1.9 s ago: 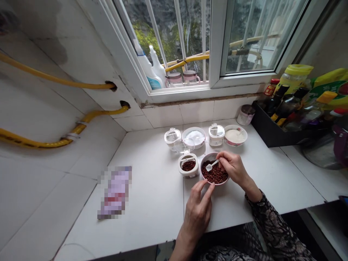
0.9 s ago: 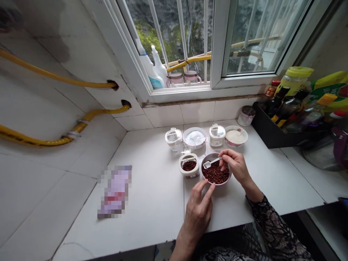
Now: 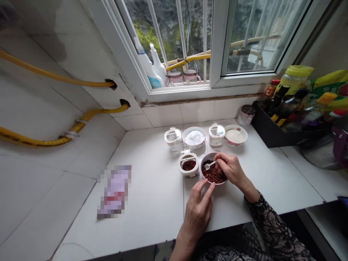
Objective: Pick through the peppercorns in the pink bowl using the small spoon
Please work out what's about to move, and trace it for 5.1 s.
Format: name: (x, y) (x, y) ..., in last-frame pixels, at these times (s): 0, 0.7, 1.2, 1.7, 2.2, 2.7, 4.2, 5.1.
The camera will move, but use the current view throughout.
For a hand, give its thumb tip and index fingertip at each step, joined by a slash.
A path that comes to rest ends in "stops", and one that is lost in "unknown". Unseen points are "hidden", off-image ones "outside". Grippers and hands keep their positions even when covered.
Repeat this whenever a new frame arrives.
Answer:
small white plastic spoon: (212, 164) (213, 163) (205, 158) (214, 162) (212, 166) stops
right hand: (218, 159)/(214, 163) (219, 157)/(217, 160) (216, 155)/(212, 156) (221, 157)/(217, 160) (219, 161)/(216, 163) (220, 161)/(217, 163) (222, 158)/(220, 160) (219, 161)/(216, 165)

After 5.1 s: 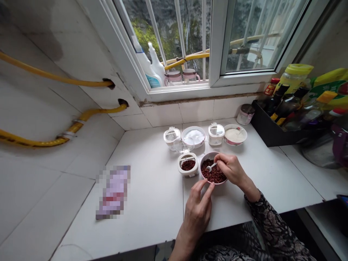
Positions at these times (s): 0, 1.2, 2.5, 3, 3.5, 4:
small white plastic spoon: (213, 166) (204, 157) (212, 163) (196, 162) (213, 165) (213, 164)
right hand: (219, 160)/(215, 165) (214, 155)/(211, 156) (219, 157)/(218, 159) (208, 164)/(201, 165) (219, 159)/(216, 163) (220, 157)/(218, 159)

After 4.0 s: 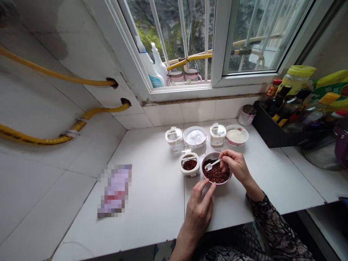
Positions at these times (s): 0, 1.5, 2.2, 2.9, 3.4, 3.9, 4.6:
small white plastic spoon: (214, 164) (214, 163) (213, 164) (213, 165) (212, 168) (205, 157) (212, 168)
right hand: (221, 157)/(219, 159) (221, 158)/(218, 160) (220, 159)/(217, 162) (220, 159)/(217, 161) (218, 162)/(216, 163) (216, 156)/(212, 157) (219, 162)/(216, 167)

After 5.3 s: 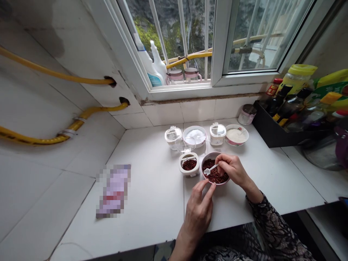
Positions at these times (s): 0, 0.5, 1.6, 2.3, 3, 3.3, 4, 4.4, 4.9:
small white plastic spoon: (212, 168) (214, 165) (215, 161) (213, 162) (200, 162) (214, 164) stops
right hand: (219, 164)/(216, 166) (221, 160)/(219, 162) (222, 157)/(219, 160) (220, 157)/(218, 159) (213, 164)/(207, 165) (221, 159)/(216, 163) stops

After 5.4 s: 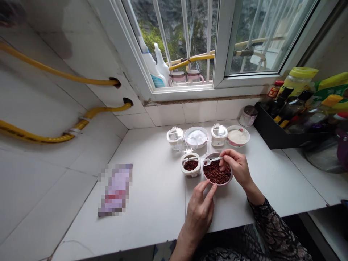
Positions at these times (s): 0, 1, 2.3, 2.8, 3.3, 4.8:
small white plastic spoon: (213, 160) (213, 165) (213, 159) (213, 165) (214, 163) (200, 161)
right hand: (222, 155)/(220, 157) (220, 160)/(217, 163) (224, 157)/(220, 158) (220, 160)/(217, 163) (223, 157)/(221, 159) (211, 162)/(206, 163)

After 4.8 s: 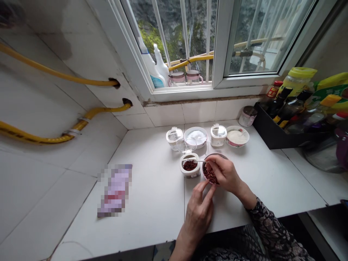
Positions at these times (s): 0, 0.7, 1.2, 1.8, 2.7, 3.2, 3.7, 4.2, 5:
small white plastic spoon: (199, 161) (210, 167) (213, 163) (199, 161) (213, 165) (212, 168) (215, 166) (215, 169) (212, 162)
right hand: (210, 162)/(205, 163) (218, 163)/(213, 166) (221, 158)/(219, 160) (210, 163)/(205, 164) (220, 160)/(217, 163) (219, 164)/(217, 166) (222, 161)/(220, 164) (222, 163)/(220, 165) (221, 156)/(220, 158)

